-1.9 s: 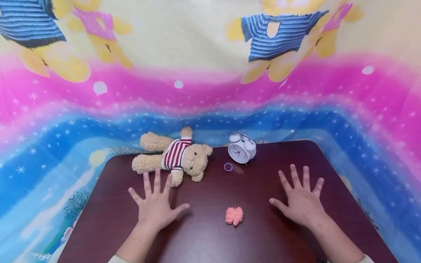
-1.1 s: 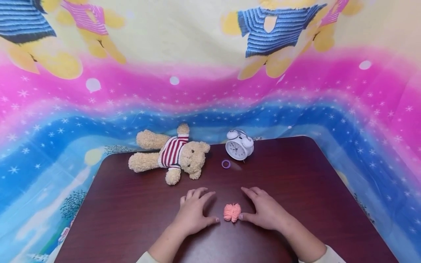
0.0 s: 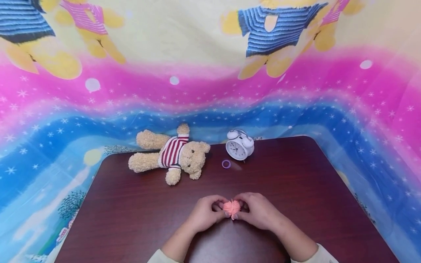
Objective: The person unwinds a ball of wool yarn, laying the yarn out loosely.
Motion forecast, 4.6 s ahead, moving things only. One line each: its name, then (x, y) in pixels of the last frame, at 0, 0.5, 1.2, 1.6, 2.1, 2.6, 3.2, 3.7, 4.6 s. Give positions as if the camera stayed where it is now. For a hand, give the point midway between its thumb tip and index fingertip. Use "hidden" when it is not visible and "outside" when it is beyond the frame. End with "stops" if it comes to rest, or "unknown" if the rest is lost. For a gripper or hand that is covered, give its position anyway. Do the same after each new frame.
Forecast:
small pink yarn ball: (232, 208) (231, 203) (229, 204) (226, 198) (220, 190) (217, 196) (214, 199) (203, 187) (196, 199)
left hand: (225, 209) (225, 205) (223, 205) (219, 199) (212, 193) (208, 197) (205, 202) (194, 191) (187, 200)
right hand: (231, 208) (228, 201) (229, 200) (230, 198) (234, 199) (241, 192) (247, 182) (252, 185) (263, 180)

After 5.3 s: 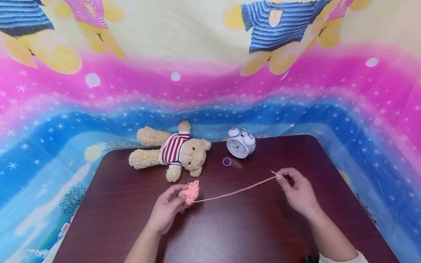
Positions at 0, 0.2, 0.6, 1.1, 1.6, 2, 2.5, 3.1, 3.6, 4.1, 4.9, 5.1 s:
small pink yarn ball: (190, 193) (186, 190) (183, 193) (180, 193) (173, 188) (162, 190) (146, 191) (125, 195) (105, 197) (107, 196) (123, 191) (127, 191)
left hand: (184, 193) (181, 191) (180, 191) (175, 191) (167, 185) (156, 186) (141, 188) (120, 193) (100, 196) (102, 195) (119, 189) (122, 187)
right hand: (274, 175) (277, 175) (286, 172) (297, 169) (307, 171) (321, 171) (330, 171) (336, 171) (339, 172) (330, 174) (307, 185) (306, 185)

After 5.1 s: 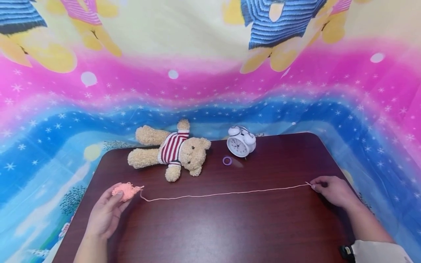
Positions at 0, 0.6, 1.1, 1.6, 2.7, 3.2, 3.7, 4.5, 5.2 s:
small pink yarn ball: (126, 191) (135, 190) (140, 187) (150, 185) (187, 183) (190, 183) (183, 183) (171, 182) (162, 185)
left hand: (120, 188) (128, 185) (138, 185) (148, 182) (186, 182) (187, 182) (180, 181) (169, 181) (160, 182)
right hand: (308, 185) (297, 178) (270, 177) (246, 178) (204, 188) (201, 190) (210, 186) (228, 181) (250, 180)

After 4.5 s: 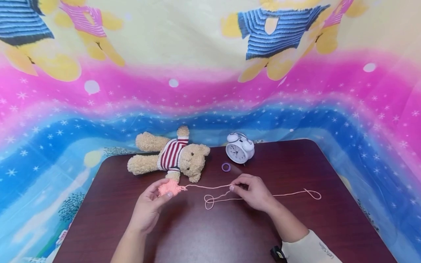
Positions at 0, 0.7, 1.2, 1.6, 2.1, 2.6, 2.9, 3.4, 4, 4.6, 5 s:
small pink yarn ball: (170, 188) (161, 190) (156, 191) (149, 192) (140, 192) (133, 194) (130, 195) (128, 197) (116, 197) (118, 197) (125, 195)
left hand: (168, 186) (159, 188) (154, 189) (148, 189) (139, 190) (132, 192) (130, 192) (126, 194) (112, 196) (114, 196) (121, 193)
right hand: (227, 187) (249, 186) (259, 184) (269, 183) (286, 181) (301, 180) (307, 180) (316, 179) (321, 178) (316, 187) (317, 187)

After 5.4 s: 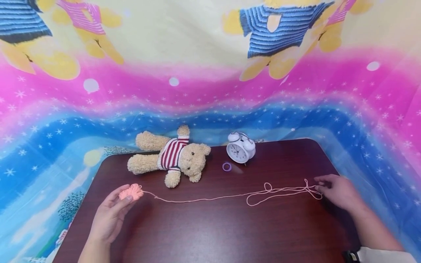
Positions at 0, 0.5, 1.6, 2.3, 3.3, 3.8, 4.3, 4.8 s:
small pink yarn ball: (132, 192) (140, 190) (172, 187) (191, 186) (199, 188) (192, 188) (182, 188) (174, 188)
left hand: (128, 191) (138, 187) (169, 185) (189, 184) (196, 186) (189, 186) (179, 186) (172, 186)
right hand: (311, 183) (289, 178) (242, 181) (217, 186) (215, 189) (227, 186) (239, 183) (254, 182)

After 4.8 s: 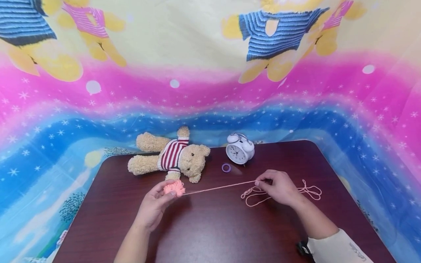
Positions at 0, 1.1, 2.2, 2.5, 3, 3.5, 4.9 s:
small pink yarn ball: (174, 188) (156, 190) (139, 194) (136, 194) (134, 194) (136, 195) (125, 197)
left hand: (172, 187) (153, 188) (135, 191) (131, 191) (128, 191) (131, 193) (120, 195)
right hand: (252, 182) (287, 180) (302, 180) (306, 180) (309, 181) (313, 178) (320, 185)

